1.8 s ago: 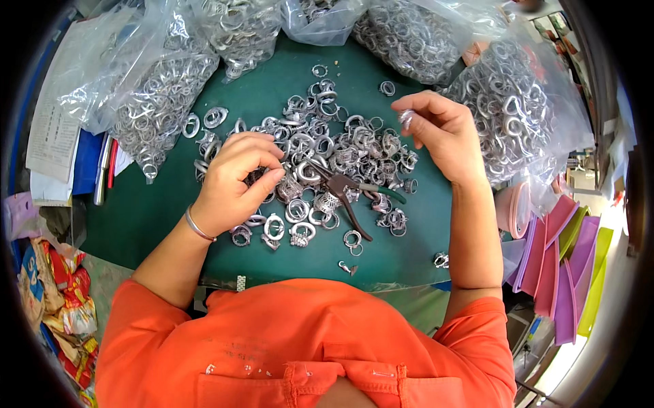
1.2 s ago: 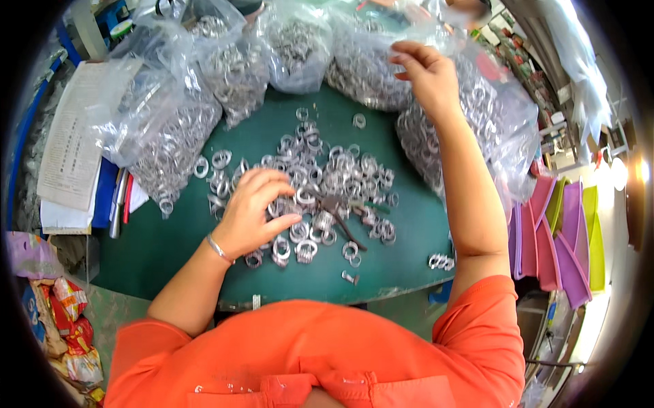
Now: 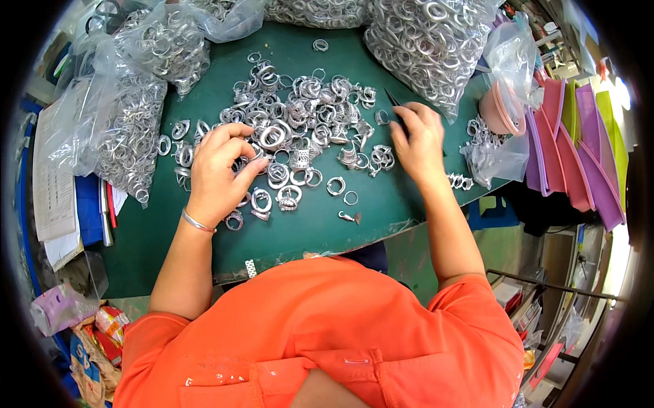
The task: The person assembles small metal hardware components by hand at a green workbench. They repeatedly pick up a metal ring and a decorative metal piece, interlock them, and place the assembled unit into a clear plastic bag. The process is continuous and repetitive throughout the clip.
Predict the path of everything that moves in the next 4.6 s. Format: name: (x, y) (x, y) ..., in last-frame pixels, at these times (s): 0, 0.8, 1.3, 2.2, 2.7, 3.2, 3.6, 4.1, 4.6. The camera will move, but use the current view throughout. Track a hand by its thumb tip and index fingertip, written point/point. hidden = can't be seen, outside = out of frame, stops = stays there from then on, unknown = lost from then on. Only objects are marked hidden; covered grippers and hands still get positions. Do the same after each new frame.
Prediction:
silver band ring: hidden (234, 157) (286, 198) (275, 194) (248, 178) (193, 153) hidden hidden hidden
interlocked silver rings: hidden (368, 150) (304, 171) (291, 164) (264, 189) (200, 127) hidden hidden hidden
wide filigree ring: hidden hidden hidden (324, 200) (321, 194) (317, 146) (315, 137) (314, 118) hidden
left hand: (258, 163)/(247, 158) (242, 148)/(239, 136) (297, 189)/(291, 158) (289, 175)/(284, 142) (256, 163)/(270, 164) (182, 101)/(201, 101) outside (311, 125)/(308, 110) (245, 29)/(237, 12)
right hand: (396, 126)/(399, 111) (371, 156)/(373, 146) (312, 166)/(305, 157) (296, 174)/(289, 125) (331, 191)/(331, 185) (320, 145)/(308, 140) (320, 136)/(305, 129) (320, 121)/(316, 107) (323, 120)/(316, 111)

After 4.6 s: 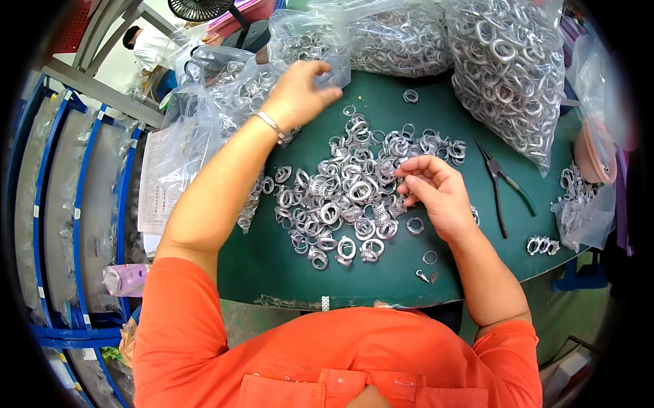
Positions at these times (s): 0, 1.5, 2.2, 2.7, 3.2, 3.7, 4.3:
tangled bunch of silver rings: hidden (374, 201) (396, 195) (384, 193) (393, 196) (385, 199) (411, 170)
left hand: (332, 85)/(323, 67) (379, 206)/(380, 184) (384, 208)/(384, 195) (383, 211)/(377, 193) (384, 203)/(382, 182) (370, 181)/(382, 182) (363, 188)/(360, 165)
right hand: (408, 178)/(402, 168) (391, 203)/(383, 188) (399, 208)/(408, 179) (401, 198)/(398, 173) (409, 203)/(399, 181) (394, 208)/(396, 187) (416, 182)/(419, 172)

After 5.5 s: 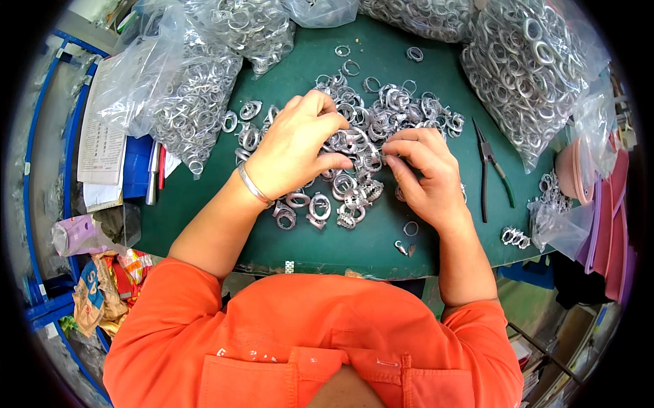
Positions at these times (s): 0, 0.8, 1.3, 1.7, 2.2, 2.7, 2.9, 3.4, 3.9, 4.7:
thick silver ring: hidden (352, 215) (325, 196) (372, 153) (480, 52) hidden hidden hidden hidden hidden
silver ring: hidden hidden (303, 142) (302, 155) (256, 127) (244, 133) (249, 134) hidden hidden hidden
thick silver ring: hidden hidden hidden hidden hidden hidden hidden hidden (301, 187) (296, 142)
left hand: (340, 161)/(344, 125) (312, 139)/(303, 105) (291, 145)/(295, 138) (293, 155)/(294, 139) (257, 152)/(254, 137) (233, 124)/(230, 109) (240, 123)/(241, 113) (272, 177)/(262, 168) (239, 122)/(240, 120) (284, 148)/(292, 155)
right hand: (393, 159)/(391, 149) (390, 166)/(388, 143) (342, 192)/(339, 184) (374, 154)/(364, 137) (439, 48)/(448, 41) unknown

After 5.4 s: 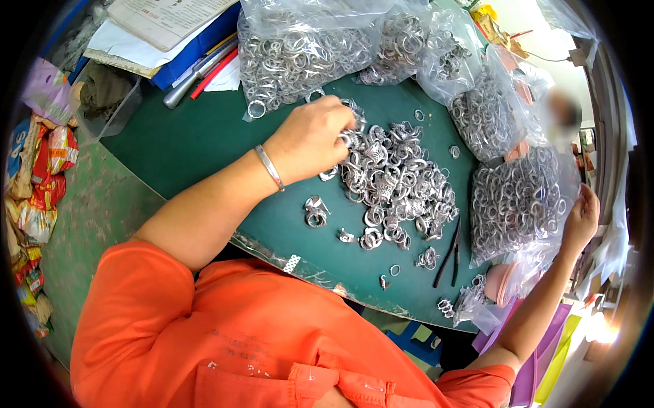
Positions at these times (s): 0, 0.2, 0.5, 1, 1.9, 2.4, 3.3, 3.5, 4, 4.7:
tangled bunch of silver rings: hidden hidden hidden hidden hidden hidden hidden hidden (435, 177) (388, 188)
left hand: (339, 137)/(347, 127) (352, 160)/(363, 152) (364, 203)/(364, 203) (324, 128)/(334, 112) (318, 128)/(321, 121) (372, 153)/(383, 148) (356, 158)/(365, 136) (345, 191)/(360, 158) (361, 173)/(366, 162) (371, 201)/(376, 181)
right hand: (579, 195)/(580, 184) (488, 158)/(483, 141) (369, 131)/(365, 117) (364, 113)/(362, 101) (412, 174)/(410, 156) (407, 181)/(415, 169) (572, 194)/(578, 191) (488, 181)/(491, 170) (450, 184)/(450, 184) (398, 203)/(408, 167)

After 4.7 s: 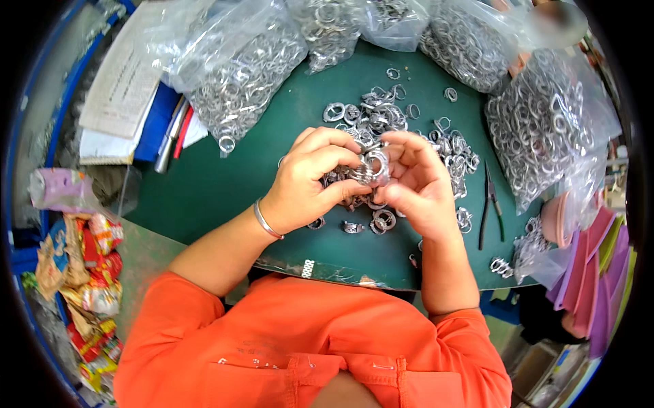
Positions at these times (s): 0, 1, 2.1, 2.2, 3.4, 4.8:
tangled bunch of silver rings: (370, 167) (410, 161) hidden hidden hidden hidden
decorative silver ring: hidden hidden hidden hidden (352, 139) outside
left hand: (360, 187)/(355, 165) (335, 121)/(338, 117) (354, 8)/outside (356, 12)/outside (349, 138)/(362, 124) outside
right hand: (383, 180)/(384, 136) (418, 157)/(421, 148) (458, 147)/(458, 140) (466, 146)/(467, 139) (418, 173)/(419, 166) (397, 208)/(400, 188)

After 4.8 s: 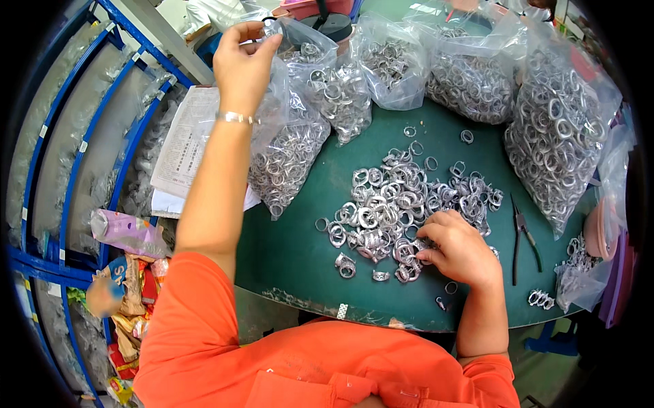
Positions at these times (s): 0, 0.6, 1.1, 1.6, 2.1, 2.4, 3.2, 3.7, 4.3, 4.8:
thin silver rings: hidden hidden hidden hidden hidden hidden (434, 163) (417, 147) (424, 196) (311, 60)
left hand: (278, 40)/(260, 27) (147, 279)/(151, 266) (225, 400)/(215, 389) (173, 388)/(182, 391) (187, 396)/(187, 381) (182, 391)/(177, 375) (198, 386)/(182, 377) (174, 388)/(173, 379) (414, 173)/(438, 176) (305, 52)/(310, 48)
right hand: (422, 254)/(423, 236) (437, 227)/(427, 208) (436, 212)/(430, 203) (461, 161)/(460, 156) unknown

